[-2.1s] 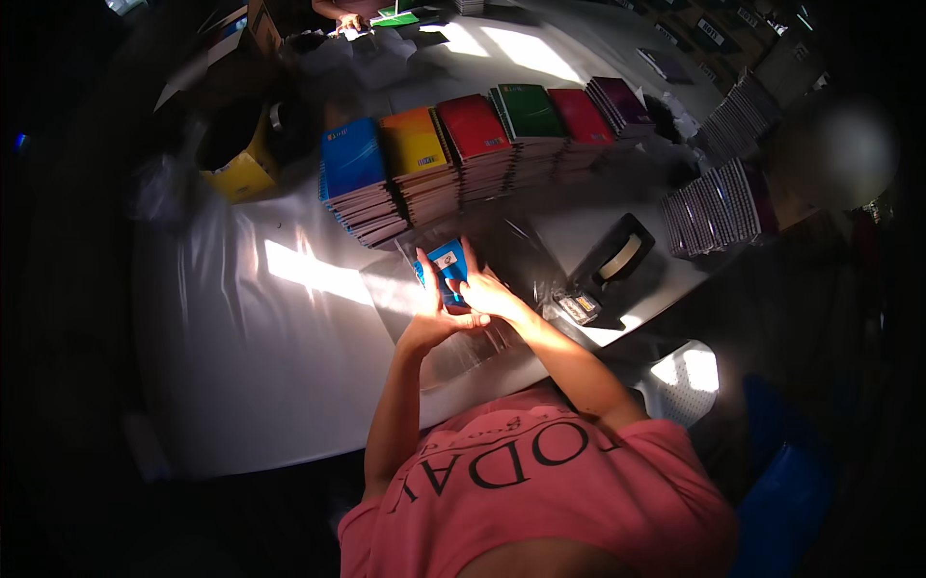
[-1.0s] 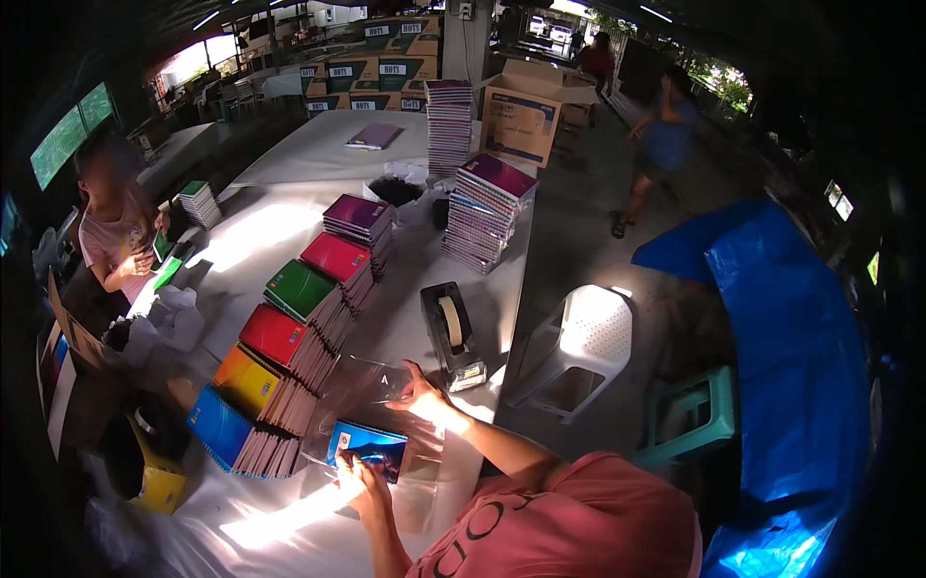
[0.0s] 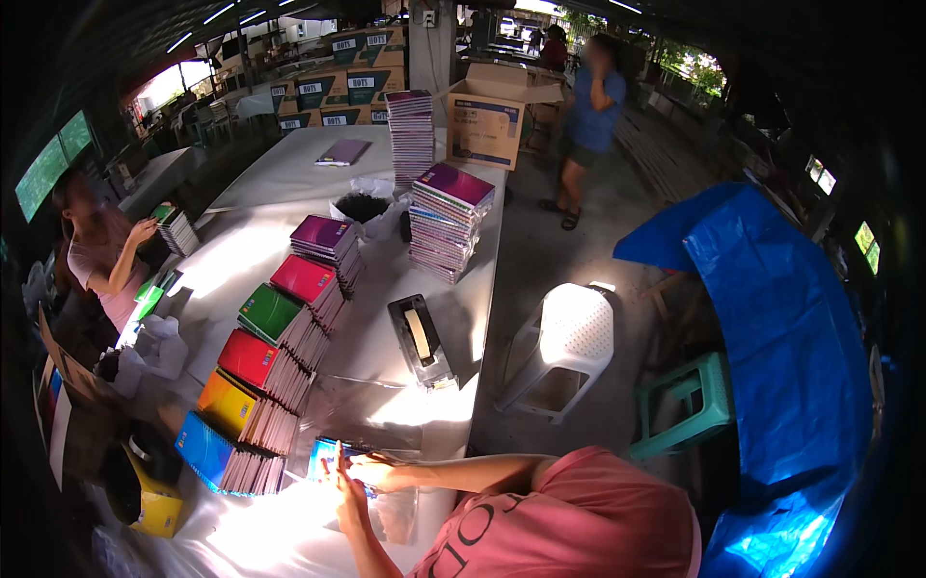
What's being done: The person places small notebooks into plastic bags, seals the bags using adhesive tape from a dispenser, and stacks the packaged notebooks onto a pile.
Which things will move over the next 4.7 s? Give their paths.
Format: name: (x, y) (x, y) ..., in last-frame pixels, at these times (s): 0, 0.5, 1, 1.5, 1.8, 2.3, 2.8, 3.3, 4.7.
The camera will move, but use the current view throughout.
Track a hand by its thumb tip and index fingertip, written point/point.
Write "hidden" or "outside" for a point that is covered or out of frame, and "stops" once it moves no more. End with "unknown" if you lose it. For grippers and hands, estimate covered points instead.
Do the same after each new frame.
bundle of small spiral notebooks with blue top cover: (342, 467) (347, 471) (355, 488) (349, 469) (353, 471) (348, 473) (346, 468) (347, 469) (347, 490)
clear plastic wrapper: (352, 464) (341, 455) (345, 477) (333, 473) (341, 481) (337, 487) (336, 478) (335, 480) (342, 500)
left hand: (353, 476)/(329, 450) (357, 491)/(321, 462) (367, 497)/(323, 481) (372, 473)/(321, 470) (375, 468)/(326, 470) (336, 476)/(309, 474) (350, 480)/(317, 469) (355, 479)/(315, 467) (384, 500)/(304, 529)
right hand: (353, 485)/(345, 476) (298, 437)/(285, 414) (333, 490)/(308, 486) (343, 466)/(333, 466) (345, 472)/(333, 475) (338, 471)/(286, 493) (441, 375)/(447, 351) (453, 357)/(448, 352) (382, 491)/(334, 443)

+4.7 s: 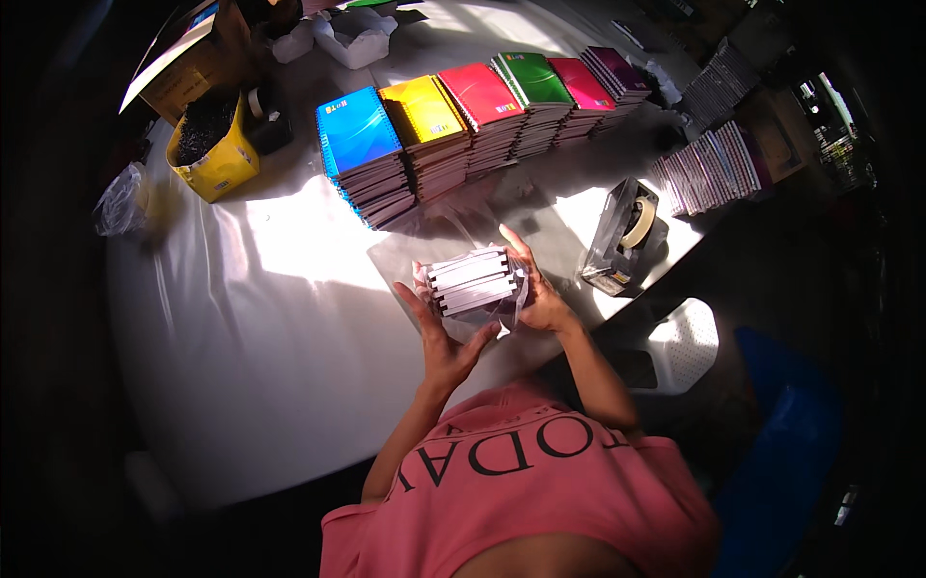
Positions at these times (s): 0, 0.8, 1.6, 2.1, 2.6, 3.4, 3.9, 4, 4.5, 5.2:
bundle of small spiral notebooks with blue top cover: (472, 283) (460, 268) (454, 296) (464, 300) (463, 299) (467, 302) (457, 302) (457, 301) (464, 290) (458, 297)
clear plastic wrapper: (475, 289) (463, 264) (454, 296) (467, 302) (466, 305) (469, 309) (463, 311) (462, 310) (464, 287) (455, 284)
left hand: (494, 323)/(396, 281) (482, 340)/(402, 248) (416, 334)/(353, 273) (456, 351)/(467, 305) (455, 368)/(464, 297) (424, 366)/(469, 312) (413, 369)/(470, 321) (414, 368)/(472, 321) (473, 304)/(464, 291) (434, 239)/(448, 232)
right hand: (492, 313)/(501, 234) (485, 319)/(480, 229) (471, 343)/(487, 226) (491, 335)/(491, 286) (491, 335)/(471, 295) (628, 289)/(626, 289) (468, 304)/(449, 208) (457, 295)/(438, 205) (487, 313)/(479, 291) (467, 287)/(460, 259)

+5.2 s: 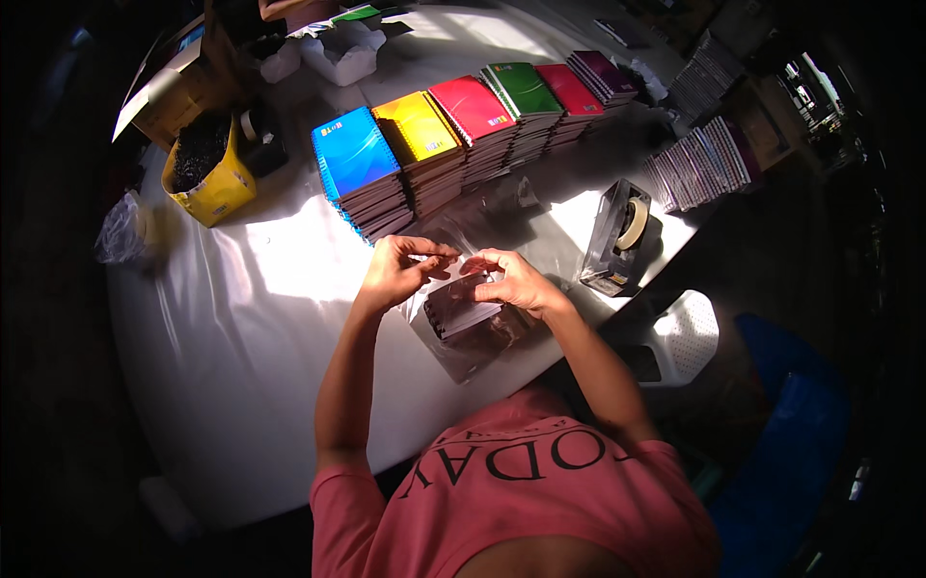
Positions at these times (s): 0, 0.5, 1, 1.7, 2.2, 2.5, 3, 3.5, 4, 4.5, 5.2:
clear plastic wrapper: (459, 296) (466, 306) (471, 312) (477, 311) (472, 313) (469, 312) (467, 312) (468, 311) stops
left hand: (437, 254)/(449, 246) (453, 295)/(452, 285) (458, 332)/(470, 318) (461, 338)/(471, 325) (463, 339)/(470, 305) (458, 341)/(490, 328) (457, 342)/(496, 329) (463, 340)/(461, 316) (462, 342)/(459, 307) (462, 335)/(476, 318) (460, 333)/(473, 319)
right hand: (471, 298)/(462, 271) (470, 293)/(465, 278) (548, 312)/(540, 297) (620, 295)/(614, 299) (505, 331)/(490, 335) (514, 303)/(498, 317) (520, 324)/(486, 298) (488, 381)/(496, 290) (465, 378)/(493, 300) (484, 382)/(501, 306) (542, 381)/(521, 372)

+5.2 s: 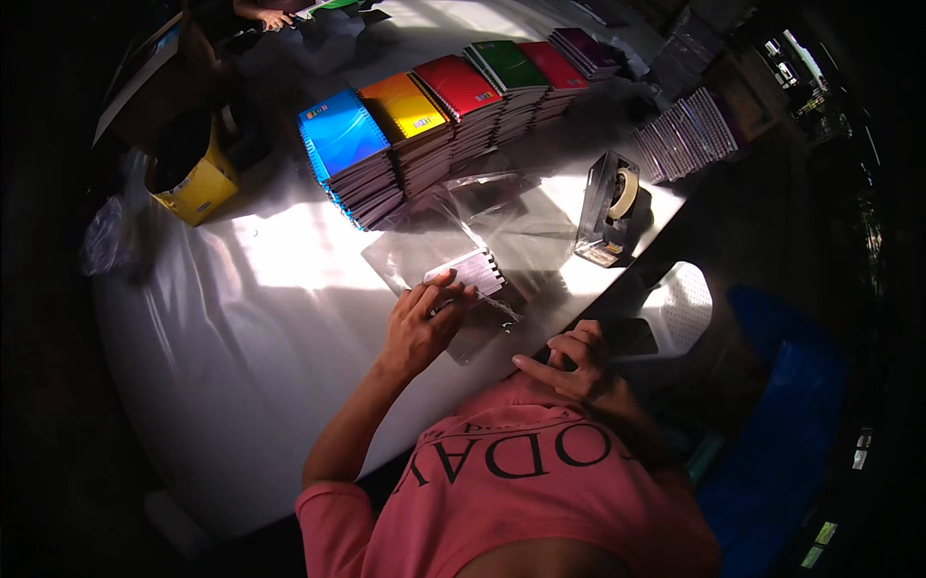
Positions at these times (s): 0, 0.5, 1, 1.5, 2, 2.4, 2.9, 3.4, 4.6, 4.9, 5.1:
left hand: (458, 310)/(471, 295) (459, 317)/(470, 281) (459, 321)/(471, 285) (467, 325)/(476, 285) (468, 328)/(469, 284) (467, 324)/(476, 281) (457, 307)/(462, 270) (461, 310)/(464, 291) (465, 313)/(471, 281) (468, 316)/(474, 282) (468, 317)/(465, 276)
right hand: (546, 352)/(525, 343) (500, 305)/(500, 317) (500, 318)/(506, 328) (489, 307)/(500, 321) (548, 309)/(560, 303) (507, 324)/(504, 315) (595, 275)/(592, 263) (646, 167)/(640, 155) (622, 258)/(615, 257) (630, 278)/(633, 279) (602, 277)/(599, 272)

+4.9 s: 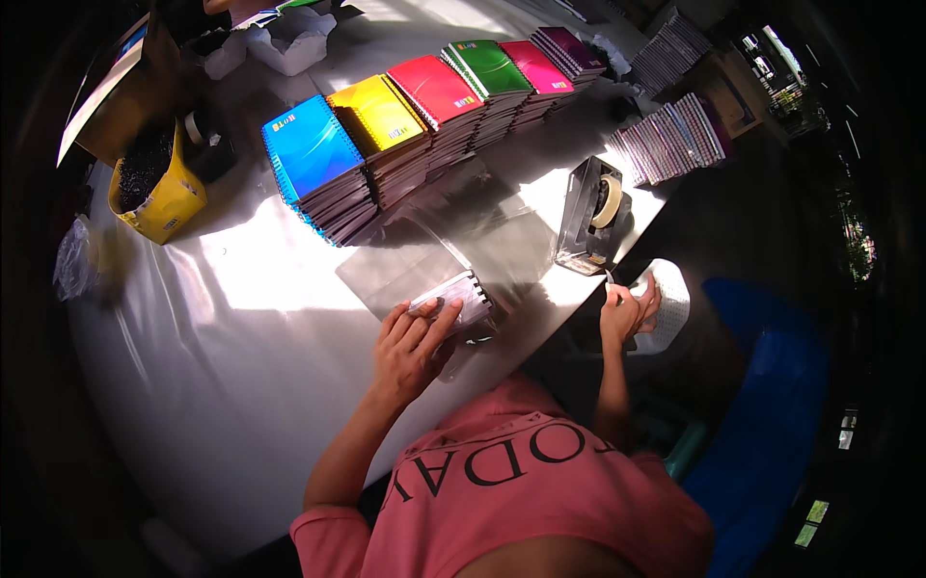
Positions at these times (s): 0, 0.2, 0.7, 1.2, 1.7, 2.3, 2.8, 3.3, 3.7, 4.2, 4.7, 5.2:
left hand: (450, 336)/(457, 304) (451, 337)/(448, 298) (452, 335)/(439, 304) (451, 336)/(462, 312) (452, 339)/(448, 305) (452, 339)/(437, 306) (453, 337)/(459, 311) (442, 330)/(455, 312) (443, 332)/(455, 319) (455, 347)/(456, 317) (456, 337)/(455, 310) (443, 343)/(441, 302)
right hand: (612, 286)/(614, 287) (587, 292)/(583, 286) (476, 316)/(459, 322) (482, 305)/(459, 310) (490, 327)/(465, 302) (450, 391)/(458, 301) (470, 379)/(488, 310) (523, 380)/(526, 337) (486, 316)/(479, 336) (484, 327)/(494, 335) (603, 229)/(588, 238) (599, 281)/(599, 282)

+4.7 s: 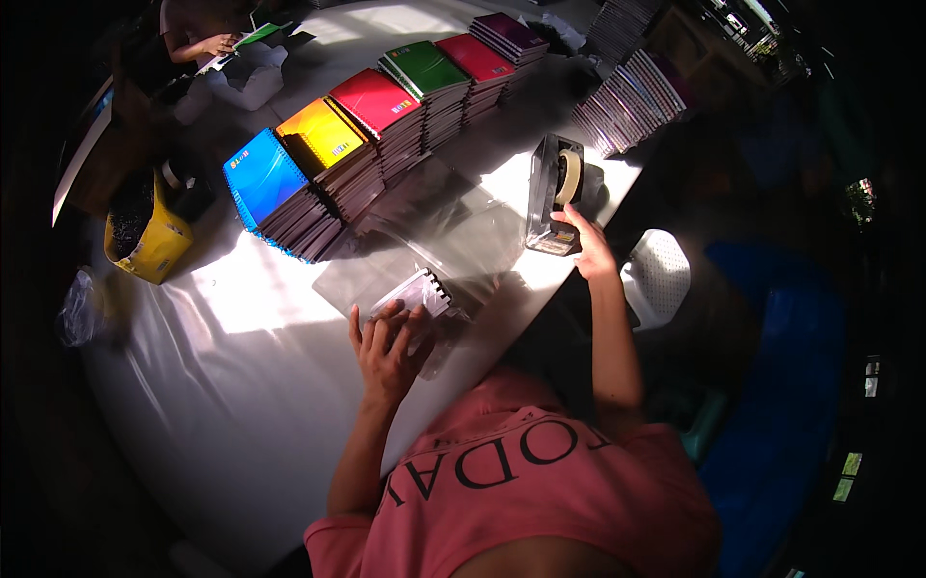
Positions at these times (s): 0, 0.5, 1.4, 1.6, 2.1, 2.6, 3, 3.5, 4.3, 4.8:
clear plastic wrapper: (420, 308) (419, 310) (422, 316) (425, 312) (421, 300) (426, 324) (423, 328) (415, 321) (416, 314) (426, 310)
left hand: (428, 336)/(417, 310) (416, 343)/(403, 305) (425, 354)/(402, 302) (439, 304)/(395, 275) (415, 311)/(372, 231) (430, 351)/(398, 318) (414, 373)/(375, 344) (401, 362)/(374, 334) (399, 363)/(426, 307) (398, 364)/(434, 310)
right hand: (567, 205)/(555, 217) (575, 258)/(577, 260) (433, 325)/(445, 345) (429, 349)/(451, 357) (421, 367)/(392, 350) (463, 340)/(439, 290) (468, 344)/(455, 301) (466, 340)/(415, 321) (402, 278)/(387, 273) (579, 229)/(576, 232)

